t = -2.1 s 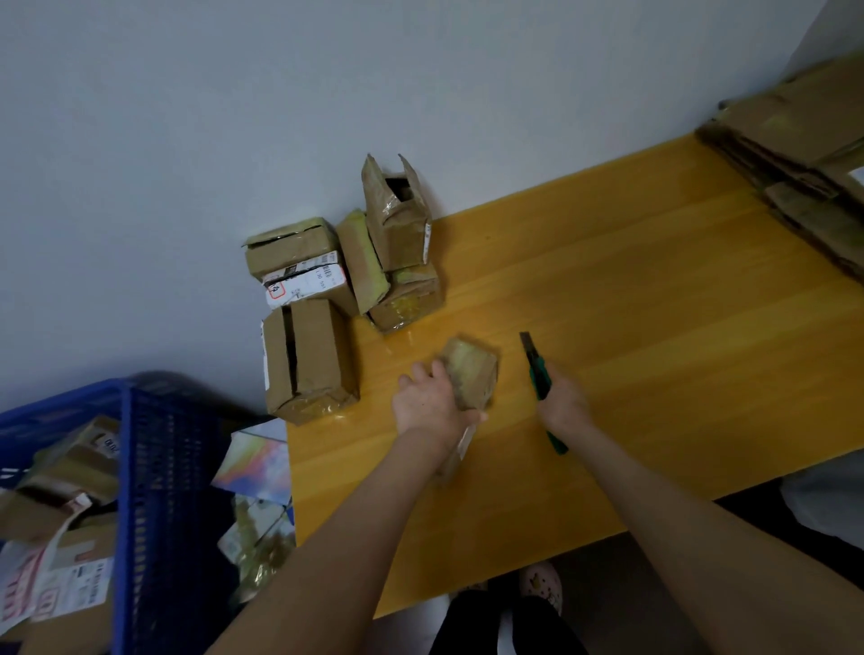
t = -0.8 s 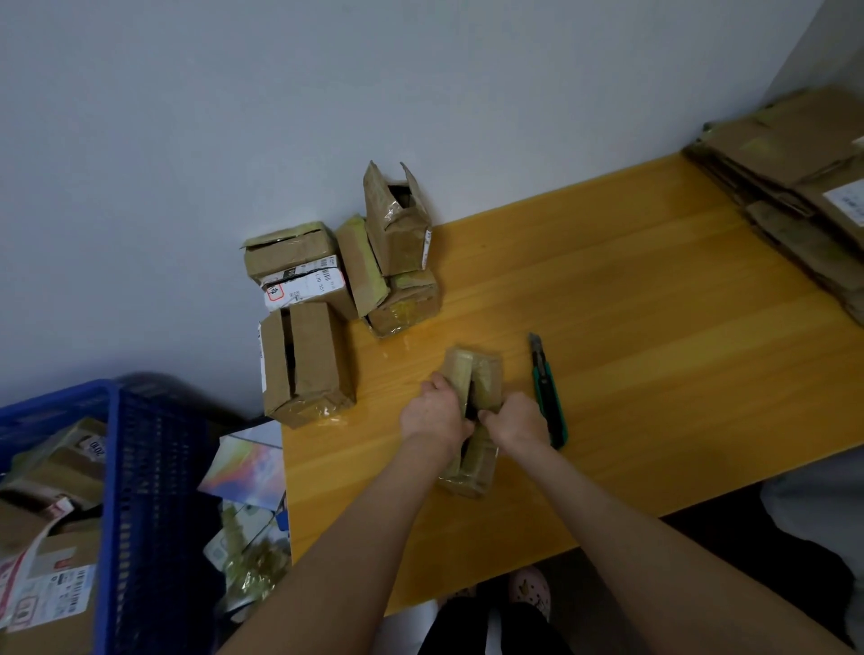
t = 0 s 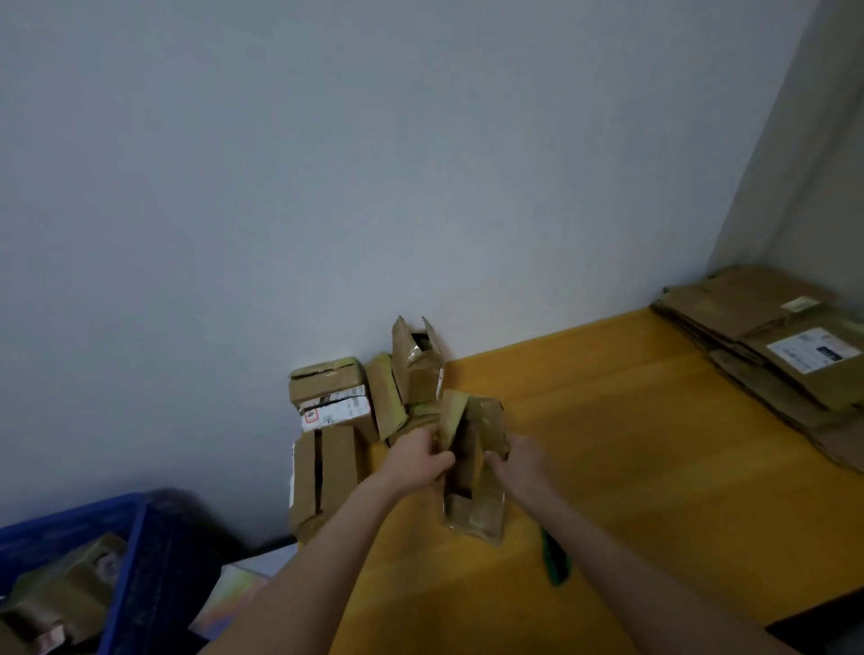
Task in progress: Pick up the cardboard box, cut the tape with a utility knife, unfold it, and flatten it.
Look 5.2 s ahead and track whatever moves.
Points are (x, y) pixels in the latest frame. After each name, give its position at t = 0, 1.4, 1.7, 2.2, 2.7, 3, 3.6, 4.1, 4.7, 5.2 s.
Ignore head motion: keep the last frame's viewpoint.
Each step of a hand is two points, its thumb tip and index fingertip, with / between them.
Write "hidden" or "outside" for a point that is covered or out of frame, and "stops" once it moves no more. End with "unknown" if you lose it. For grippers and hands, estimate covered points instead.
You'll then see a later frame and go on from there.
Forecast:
narrow taped cardboard box: (473, 466) (466, 466) (466, 499) (456, 515) (460, 519) (453, 515) (449, 517) (448, 513) (449, 523) (469, 520)
green utility knife: (553, 551) (553, 551) (553, 551) (553, 551) (543, 504) (547, 504) (529, 524) (531, 517) (526, 481) (530, 523)
left hand: (452, 455)/(452, 441) (439, 401)/(432, 407) (433, 428)/(426, 438) (439, 463)/(441, 442) (483, 553)/(466, 477) (452, 540)/(463, 472) (445, 539)/(460, 476) (441, 531)/(455, 474) (456, 501)/(434, 468) (449, 478)/(445, 482)
right hand: (482, 449)/(487, 453) (489, 445)/(487, 445) (494, 484)/(488, 489) (495, 469)/(500, 487) (536, 540)/(560, 514) (550, 514)/(551, 509) (527, 526)/(534, 522) (535, 521)/(542, 521) (533, 511)/(535, 486) (472, 491)/(488, 485)

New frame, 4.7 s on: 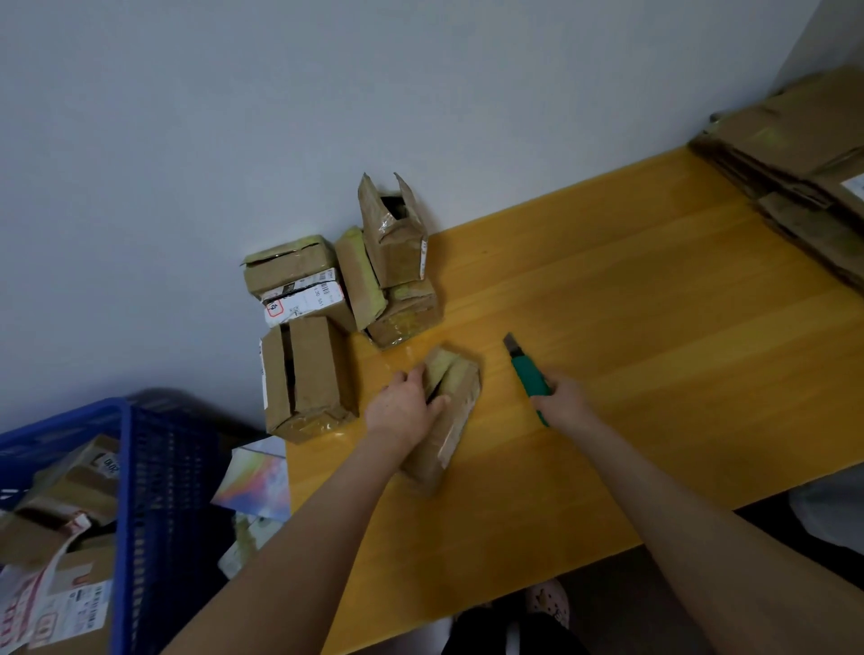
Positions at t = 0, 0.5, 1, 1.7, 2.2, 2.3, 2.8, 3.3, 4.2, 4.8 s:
narrow taped cardboard box: (441, 416) (463, 413) (467, 369) (477, 348) (461, 345) (459, 346) (457, 318) (452, 312) (446, 392) (442, 390)
green utility knife: (531, 380) (540, 455) (540, 455) (540, 455) (540, 455) (540, 455) (540, 455) (540, 455) (522, 370) (519, 365)
left hand: (447, 393)/(421, 359) (438, 372)/(434, 375) (417, 292)/(416, 301) (436, 271)/(438, 303) (399, 263)/(411, 287) (402, 264)/(413, 282) (425, 310)/(437, 316) (423, 310)/(430, 320) (414, 384)/(411, 379) (417, 385)/(413, 390)
right hand: (535, 397)/(538, 369) (465, 383)/(485, 373) (456, 355)/(488, 291) (470, 327)/(528, 273) (510, 325)/(500, 334) (513, 317)/(504, 337) (483, 338)/(492, 328) (506, 356)/(498, 351) (511, 390)/(527, 389) (520, 384)/(526, 369)

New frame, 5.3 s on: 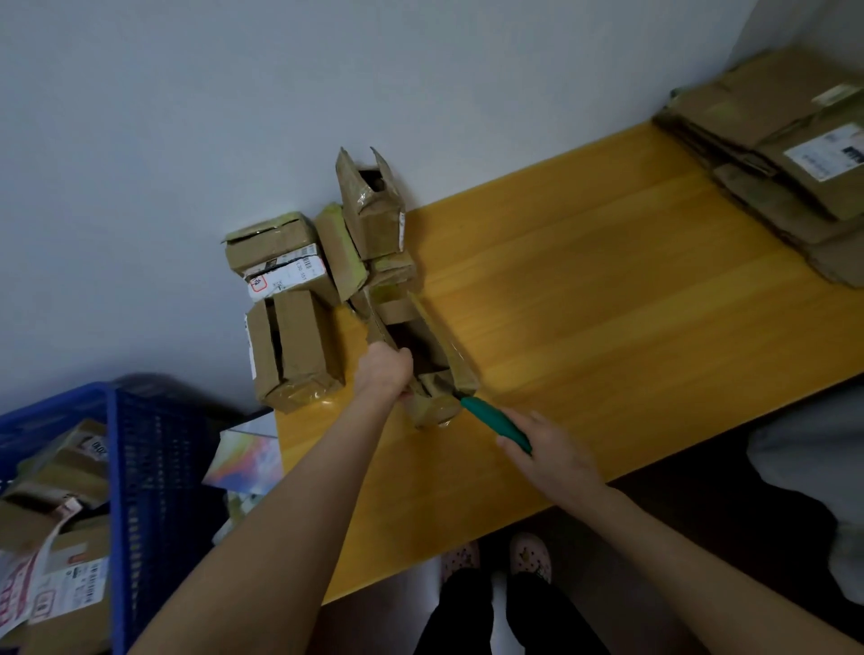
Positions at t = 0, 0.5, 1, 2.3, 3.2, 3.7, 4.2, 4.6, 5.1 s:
narrow taped cardboard box: (421, 354) (421, 361) (406, 359) (446, 252) (452, 240) (442, 265) (425, 258) (443, 259) (441, 267)
green utility knife: (494, 420) (500, 427) (508, 350) stops
left hand: (401, 349)/(400, 359) (389, 357)/(399, 367) (375, 359)/(376, 368) (431, 189)/(423, 215) (339, 231)/(371, 240) (389, 281)/(376, 227) (384, 291)/(356, 215) (401, 298)/(384, 199) (380, 284)/(363, 251)
right hand: (497, 432)/(497, 399) (510, 440)/(511, 396) (510, 370)/(519, 338) (489, 197)/(518, 141) (531, 225)/(526, 220) (484, 258)/(493, 247) (516, 213)/(500, 230) (513, 252)/(514, 253) (519, 248)/(505, 240)

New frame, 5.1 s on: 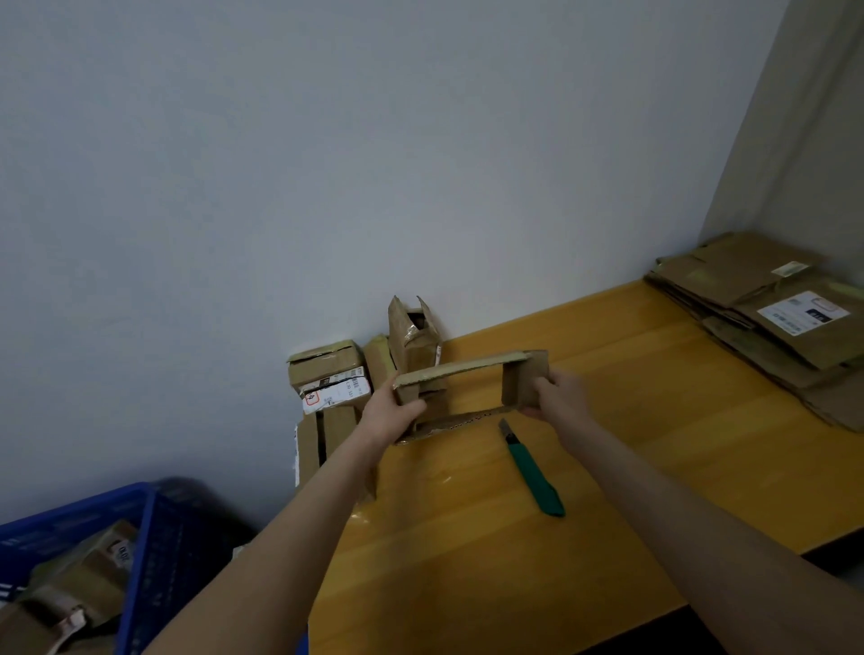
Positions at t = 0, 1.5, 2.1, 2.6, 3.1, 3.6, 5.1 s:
narrow taped cardboard box: (473, 394) (451, 480) (486, 481) (478, 481) (478, 478) (483, 486) (727, 343)
left hand: (423, 405)/(409, 377) (405, 475)/(390, 470) (431, 489)/(395, 476) (468, 494)/(449, 465) (468, 492)/(447, 463) (471, 503)/(447, 473) (620, 350)/(603, 350)
right hand: (536, 382)/(524, 375) (483, 486)/(476, 456) (486, 496)/(479, 452) (473, 492)/(470, 463) (472, 496)/(472, 468) (477, 504)/(470, 474) (734, 353)/(747, 335)

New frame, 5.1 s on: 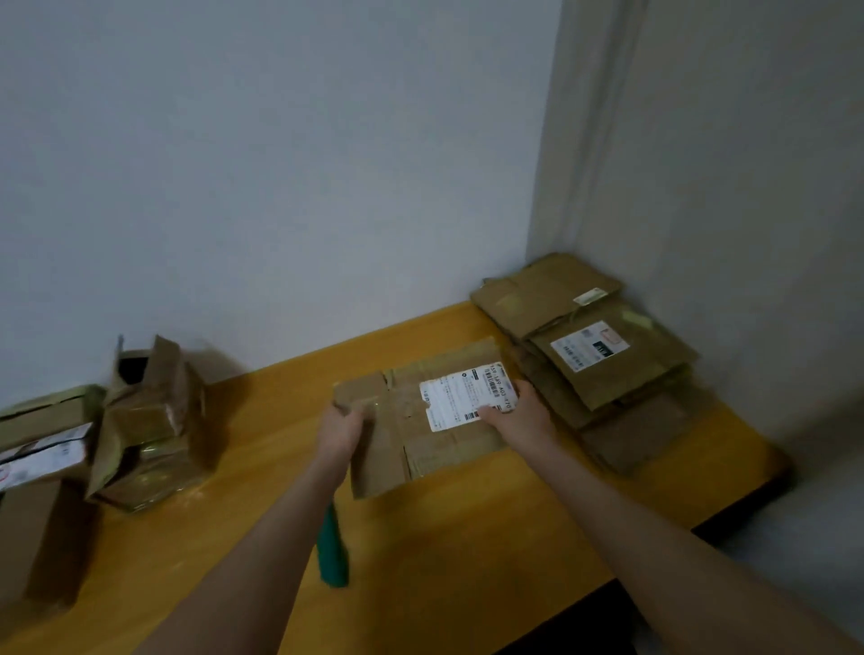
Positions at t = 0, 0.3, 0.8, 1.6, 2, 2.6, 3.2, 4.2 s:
narrow taped cardboard box: (425, 416) (552, 369) (623, 348) (568, 354) stops
brown cardboard box with dark slit: (38, 547) (38, 547) (38, 547) (38, 547) (38, 547) (39, 547) (105, 590) (166, 549)
left hand: (367, 406)/(358, 403) (502, 381)/(483, 375) (595, 351)/(565, 339) (242, 539)/(226, 481) (119, 555)/(93, 502) (62, 549)/outside outside (136, 590)/(127, 511)
right hand: (480, 409)/(505, 383) (607, 352)/(634, 316) (620, 362)/(634, 324) (273, 507)/(279, 454) (172, 532)/(181, 473) (128, 539)/(141, 499) (113, 570)/(165, 552) (188, 525)/(206, 536)

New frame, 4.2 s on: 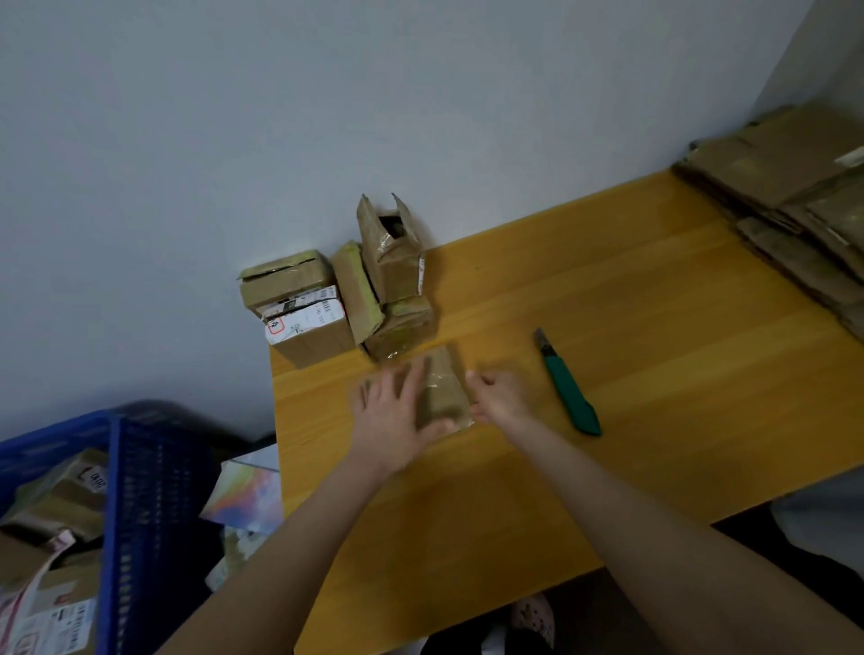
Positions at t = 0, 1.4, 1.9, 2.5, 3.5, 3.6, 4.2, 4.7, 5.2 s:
green utility knife: (568, 385) (481, 426) (488, 424) (472, 421) (479, 443) (489, 426) (472, 424) (480, 441) (494, 407)
brown cardboard box with dark slit: (421, 394) (387, 427) (388, 428) (390, 427) (391, 427) (391, 426) (390, 429) (390, 429) (420, 445)
left hand: (452, 417)/(419, 354) (384, 466)/(368, 380) (383, 468)/(369, 379) (383, 465)/(369, 379) (385, 465)/(369, 379) (384, 464)/(369, 380) (384, 465)/(368, 380) (385, 466)/(369, 381) (402, 464)/(433, 403)
right hand: (467, 371)/(471, 384) (472, 431)/(475, 406) (481, 428)/(485, 404) (476, 425)/(468, 399) (484, 454)/(475, 420) (489, 438)/(489, 405) (480, 431)/(472, 401) (486, 453)/(477, 418) (486, 405)/(488, 403)

